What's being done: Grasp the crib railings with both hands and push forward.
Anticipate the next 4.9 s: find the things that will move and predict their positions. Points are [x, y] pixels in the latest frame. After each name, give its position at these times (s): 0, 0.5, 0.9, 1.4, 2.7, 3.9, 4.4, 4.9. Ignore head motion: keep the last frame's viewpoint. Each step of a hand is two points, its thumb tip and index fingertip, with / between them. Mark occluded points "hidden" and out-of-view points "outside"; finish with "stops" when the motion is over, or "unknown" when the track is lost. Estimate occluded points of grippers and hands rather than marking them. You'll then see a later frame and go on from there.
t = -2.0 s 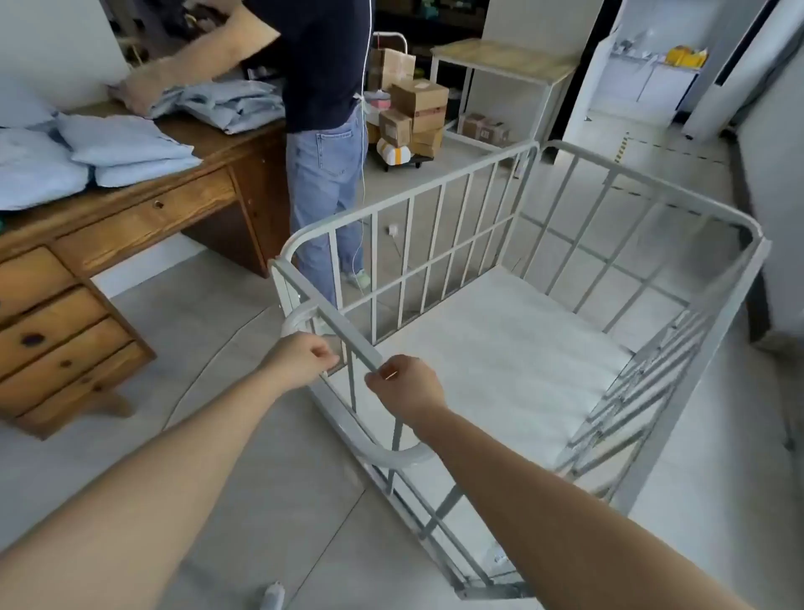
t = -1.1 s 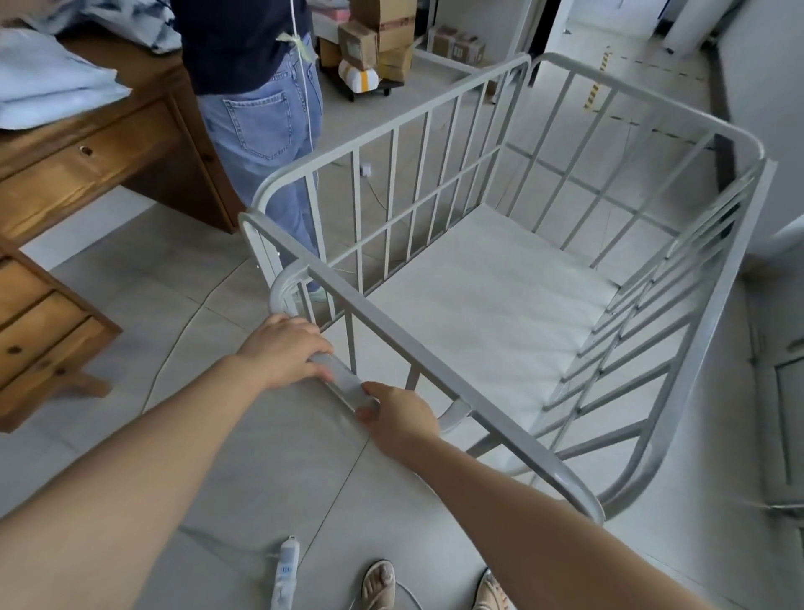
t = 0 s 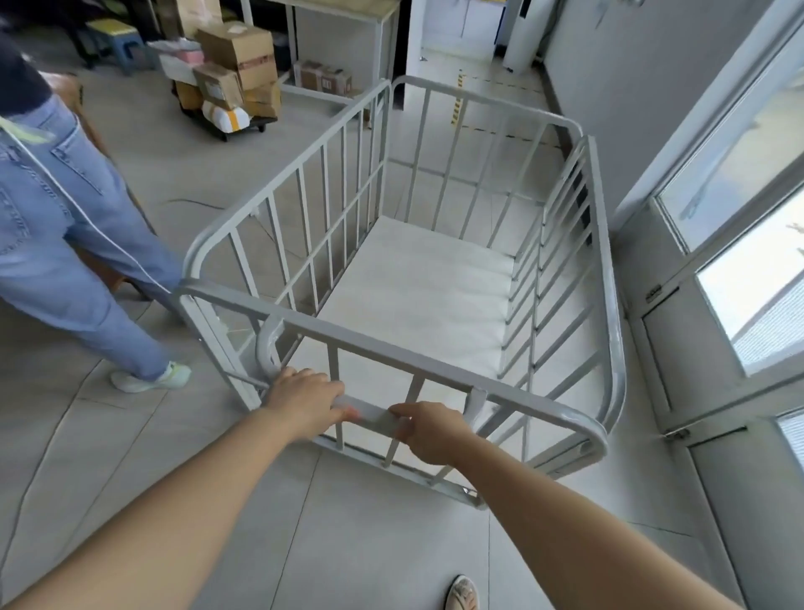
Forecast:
white metal crib-like cage cart: [415, 302] [453, 275] [475, 248] [482, 214] [471, 126] [460, 73] [458, 59] [459, 48]
left hand: [359, 409]/[334, 401] [400, 372]/[378, 374] [429, 336]/[409, 338] [445, 285]/[428, 288] [443, 171]/[432, 172] [434, 104]/[426, 109] [436, 85]/[428, 91] [440, 70]/[432, 77]
right hand: [405, 423]/[387, 415] [468, 390]/[450, 378] [491, 350]/[476, 343] [494, 299]/[489, 297] [475, 176]/[474, 184] [459, 106]/[459, 116] [458, 88]/[459, 97] [460, 72]/[459, 82]

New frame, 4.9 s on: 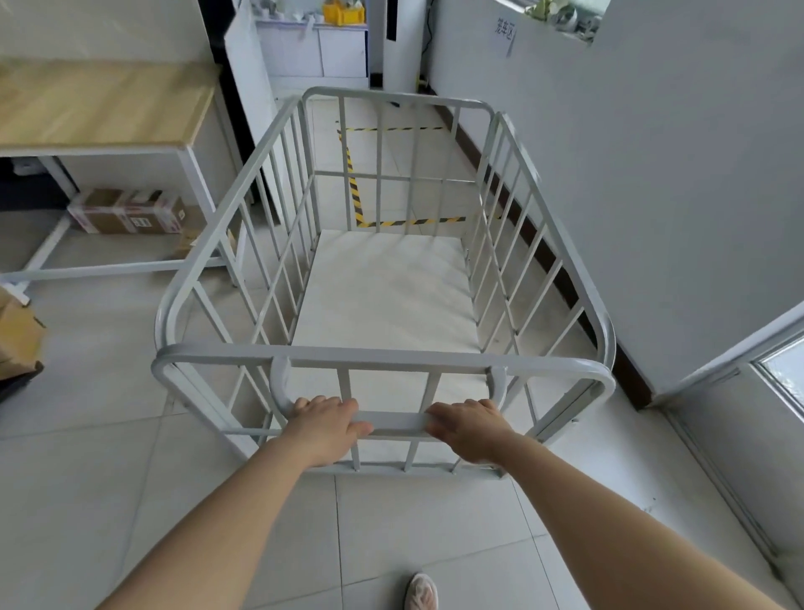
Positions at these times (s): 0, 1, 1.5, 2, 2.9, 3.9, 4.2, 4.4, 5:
white metal crib-like cage cart: [389, 304] [375, 183] [371, 149] [381, 121] [384, 86] [393, 60] [393, 53] [394, 50] [406, 42]
left hand: [368, 418]/[348, 420] [351, 251]/[336, 258] [351, 206]/[340, 214] [362, 170]/[351, 178] [374, 125]/[365, 131] [380, 93]/[372, 99] [382, 83]/[374, 89] [383, 79]/[376, 85] [398, 71]/[391, 76]
right hand: [428, 415]/[427, 414] [391, 251]/[395, 259] [387, 208]/[390, 216] [392, 171]/[395, 180] [399, 125]/[402, 134] [401, 93]/[403, 102] [401, 83]/[403, 92] [402, 79]/[404, 88] [415, 70]/[416, 78]

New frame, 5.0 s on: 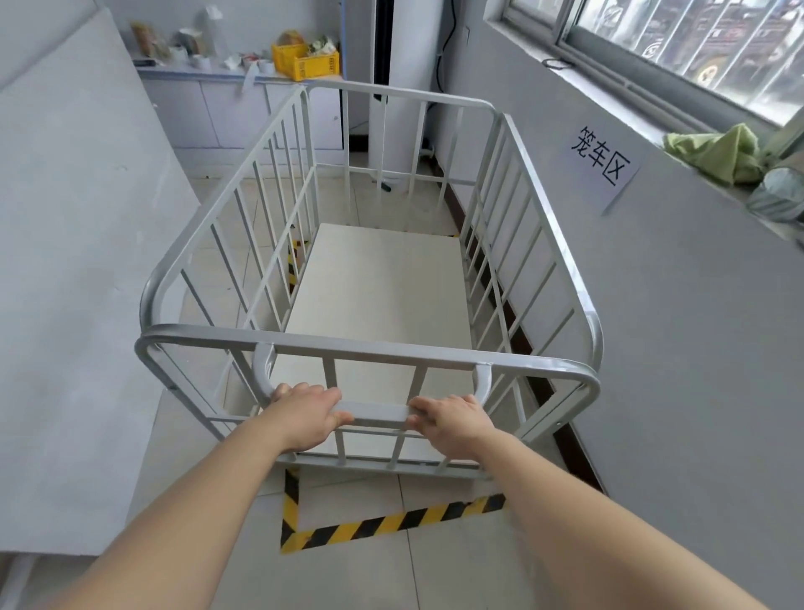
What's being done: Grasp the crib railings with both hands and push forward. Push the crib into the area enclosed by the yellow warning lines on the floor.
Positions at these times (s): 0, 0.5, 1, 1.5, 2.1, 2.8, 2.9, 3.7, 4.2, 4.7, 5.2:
white metal crib-like cage cart: [382, 297] [389, 279] [379, 276] [315, 261] [306, 260] [289, 250] [289, 251] [285, 265] [289, 266] [294, 263] [296, 259]
left hand: [349, 410]/[330, 412] [389, 385]/[367, 386] [317, 324]/[319, 324] [214, 301]/[223, 299] [204, 311]/[215, 316] [230, 316]/[237, 311] [230, 315]/[236, 312] [235, 320]/[232, 318] [247, 331]/[246, 329] stops
right hand: [407, 410]/[408, 407] [440, 384]/[438, 377] [375, 334]/[381, 335] [268, 310]/[280, 324] [262, 315]/[283, 333] [276, 333]/[303, 347] [277, 335]/[304, 349] [283, 336]/[306, 350] [293, 345]/[322, 362] [293, 347]/[322, 363] [298, 343]/[325, 360]

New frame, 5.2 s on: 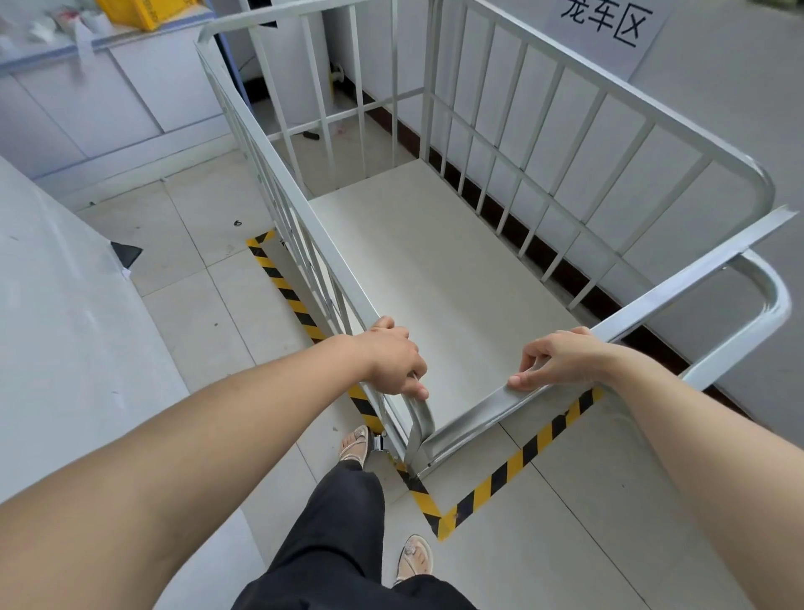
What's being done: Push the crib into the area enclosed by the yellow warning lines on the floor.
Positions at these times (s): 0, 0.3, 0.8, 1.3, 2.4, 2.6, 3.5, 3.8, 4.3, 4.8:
white metal crib-like cage cart: [423, 277] [422, 276] [409, 272] [410, 267] [402, 259] [403, 256] [403, 250] [404, 247] [403, 261] [408, 260]
left hand: [431, 388]/[405, 380] [432, 382]/[407, 375] [423, 383]/[398, 378] [409, 394]/[384, 383] [407, 397]/[366, 368] [406, 396]/[365, 366] [407, 389]/[367, 355] [407, 387]/[367, 353] [408, 402]/[367, 368] [410, 405]/[369, 374]
right hand: [502, 376]/[525, 377] [502, 368]/[523, 369] [492, 372]/[513, 372] [482, 379]/[506, 379] [483, 383]/[501, 384] [482, 383]/[501, 385] [481, 376]/[501, 374] [476, 371]/[502, 373] [481, 384]/[501, 388] [487, 391]/[505, 393]

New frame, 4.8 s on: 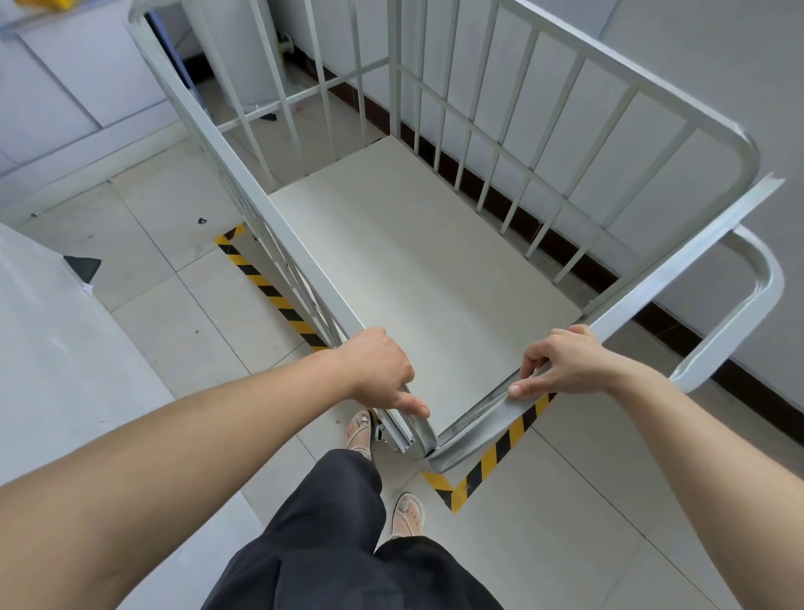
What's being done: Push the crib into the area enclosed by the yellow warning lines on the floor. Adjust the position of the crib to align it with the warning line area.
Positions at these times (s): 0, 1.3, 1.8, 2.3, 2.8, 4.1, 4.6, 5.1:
white metal crib-like cage cart: [408, 258] [397, 240] [414, 236] [497, 223] [556, 210] [638, 161] [656, 174] [680, 162]
left hand: [428, 407]/[380, 379] [424, 396]/[376, 366] [455, 365]/[408, 356] [598, 294]/[583, 311] [637, 286]/[607, 293] [703, 227]/[670, 262] [743, 238]/[713, 261] [775, 235]/[714, 269]
right hand: [511, 390]/[521, 381] [499, 374]/[514, 366] [499, 365]/[515, 356] [615, 294]/[597, 282] [680, 236]/[654, 237] [724, 207]/[702, 214] [727, 240]/[694, 243] [748, 197]/[719, 197]

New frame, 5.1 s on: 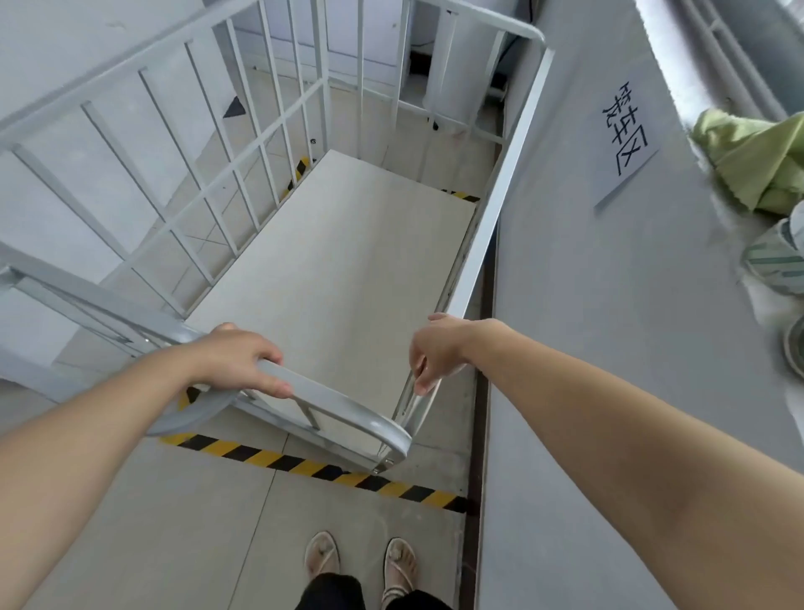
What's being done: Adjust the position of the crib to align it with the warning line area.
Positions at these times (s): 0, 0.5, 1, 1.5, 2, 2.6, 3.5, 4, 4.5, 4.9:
white metal crib-like cage cart: [345, 270] [343, 267] [333, 273] [339, 270] [343, 264] [338, 277] [331, 266] [267, 255] [213, 240] [216, 237]
left hand: [295, 391]/[274, 384] [283, 385]/[269, 382] [258, 386]/[243, 383] [266, 384]/[253, 382] [268, 378]/[255, 375] [265, 383]/[256, 374] [269, 383]/[254, 376] [180, 324]/[188, 323] [97, 292]/[88, 283] [97, 289]/[93, 280]
right hand: [410, 391]/[417, 378] [397, 391]/[408, 378] [372, 395]/[387, 380] [377, 392]/[392, 377] [380, 386]/[394, 373] [379, 390]/[391, 374] [384, 391]/[402, 376] [210, 344]/[246, 355] [163, 321]/[202, 348] [164, 318]/[203, 343]

